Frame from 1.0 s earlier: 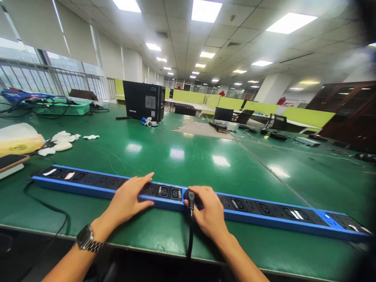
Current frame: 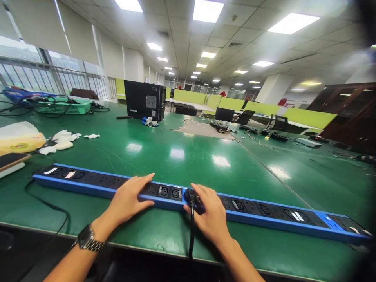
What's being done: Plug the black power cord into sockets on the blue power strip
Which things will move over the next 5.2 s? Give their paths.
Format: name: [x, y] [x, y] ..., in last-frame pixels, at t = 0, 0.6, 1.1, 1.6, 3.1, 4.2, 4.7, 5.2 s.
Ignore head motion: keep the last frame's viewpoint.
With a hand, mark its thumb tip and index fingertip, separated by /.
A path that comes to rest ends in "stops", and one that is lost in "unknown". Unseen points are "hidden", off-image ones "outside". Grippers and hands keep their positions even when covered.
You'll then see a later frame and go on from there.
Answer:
black power cord with plug: [192, 211] [192, 211] [192, 211] [192, 211] [211, 208] [228, 211] [238, 220] [240, 219]
left hand: [151, 200]/[155, 175] [184, 210]/[188, 188] [180, 203]/[183, 179] [174, 202]/[181, 189] [213, 193]/[214, 182] [227, 195]/[223, 196] [232, 209]/[231, 199] [188, 204]/[184, 182]
right hand: [187, 205]/[190, 185] [233, 197]/[230, 195] [233, 198]/[231, 195] [232, 197]/[230, 195] [234, 196]/[230, 196] [242, 196]/[233, 194] [248, 201]/[237, 202] [249, 201]/[238, 200]

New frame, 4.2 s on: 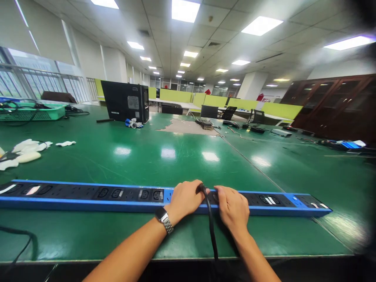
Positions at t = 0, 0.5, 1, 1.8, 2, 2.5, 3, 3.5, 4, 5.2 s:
black power cord with plug: [209, 205] [218, 213] [219, 212] [220, 213] [221, 212] [219, 211] [220, 210] [148, 196] [168, 211] [118, 214]
left hand: [207, 190]/[204, 192] [212, 203]/[211, 193] [169, 205]/[166, 182] [170, 206]/[165, 187] [171, 207]/[165, 187] [175, 205]/[173, 186] [216, 200]/[221, 192] [162, 175]/[163, 166] [169, 198]/[177, 190] [134, 195]/[134, 185]
right hand: [221, 189]/[214, 188] [226, 193]/[217, 196] [226, 193]/[218, 194] [210, 194]/[209, 193] [210, 193]/[209, 193] [218, 185]/[218, 185] [217, 185]/[217, 186] stops

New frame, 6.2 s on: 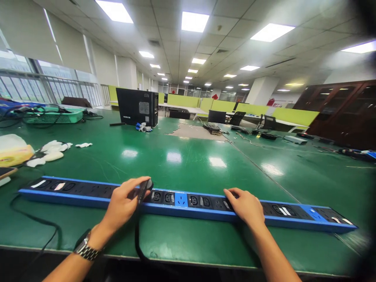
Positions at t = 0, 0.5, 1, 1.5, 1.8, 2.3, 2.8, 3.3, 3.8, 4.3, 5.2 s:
black power cord with plug: [139, 207] [182, 215] [183, 215] [227, 217] [226, 218] [224, 214] [228, 219] [228, 222] [202, 205] [178, 212] [183, 217]
left hand: [151, 192]/[152, 181] [178, 202]/[186, 193] [177, 202]/[188, 193] [220, 204]/[226, 199] [219, 203]/[224, 198] [218, 199]/[216, 200] [221, 210]/[223, 198] [222, 207]/[229, 204] [198, 181]/[204, 173] [181, 198]/[186, 194] [177, 203]/[188, 198]

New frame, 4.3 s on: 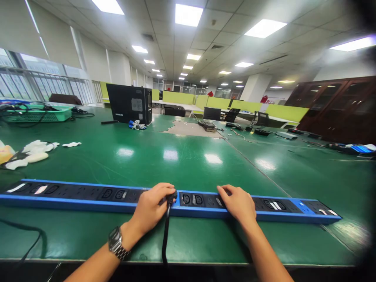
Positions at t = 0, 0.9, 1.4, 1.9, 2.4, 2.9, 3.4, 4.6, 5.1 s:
black power cord with plug: [168, 213] [174, 217] [174, 212] [117, 212] [124, 217] [124, 216] [143, 214] [185, 215] [217, 213]
left hand: [172, 198]/[177, 193] [168, 203]/[179, 198] [167, 194]/[177, 188] [128, 194]/[131, 186] [130, 198]/[137, 192] [129, 199]/[136, 193] [146, 195]/[151, 188] [179, 198]/[190, 191] [208, 198]/[215, 194]

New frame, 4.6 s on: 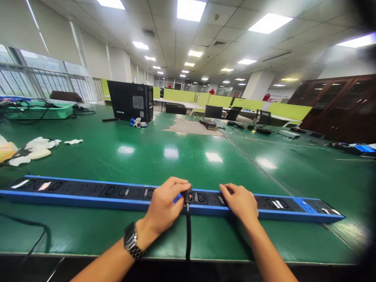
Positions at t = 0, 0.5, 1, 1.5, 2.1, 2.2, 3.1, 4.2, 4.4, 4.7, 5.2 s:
black power cord with plug: [188, 213] [219, 212] [225, 210] [226, 219] [225, 220] [224, 218] [169, 209] [177, 215] [171, 206] [129, 199] [124, 208]
left hand: [182, 196]/[193, 189] [211, 197]/[218, 192] [213, 194]/[217, 191] [215, 199]/[221, 198] [216, 202]/[222, 201] [216, 201]/[222, 201] [172, 193]/[176, 188] [172, 198]/[182, 193] [167, 186]/[174, 180] [140, 179]/[140, 170] [134, 192]/[137, 183]

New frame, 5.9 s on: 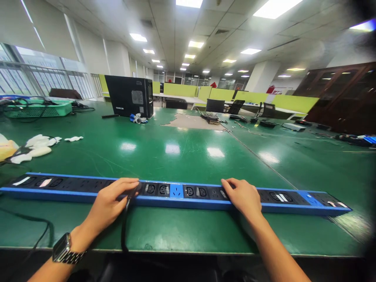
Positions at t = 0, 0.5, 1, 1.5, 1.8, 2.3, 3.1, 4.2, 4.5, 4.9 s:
black power cord with plug: [126, 210] [132, 198] [179, 207] [178, 209] [207, 208] [223, 207] [214, 202] [225, 210] [224, 210] [185, 191]
left hand: [135, 194]/[139, 186] [139, 184]/[143, 176] [173, 193]/[183, 189] [172, 192]/[183, 187] [199, 191]/[208, 186] [213, 191]/[221, 187] [215, 185]/[216, 181] [216, 196]/[221, 192] [215, 196]/[221, 192] [187, 171]/[188, 161]

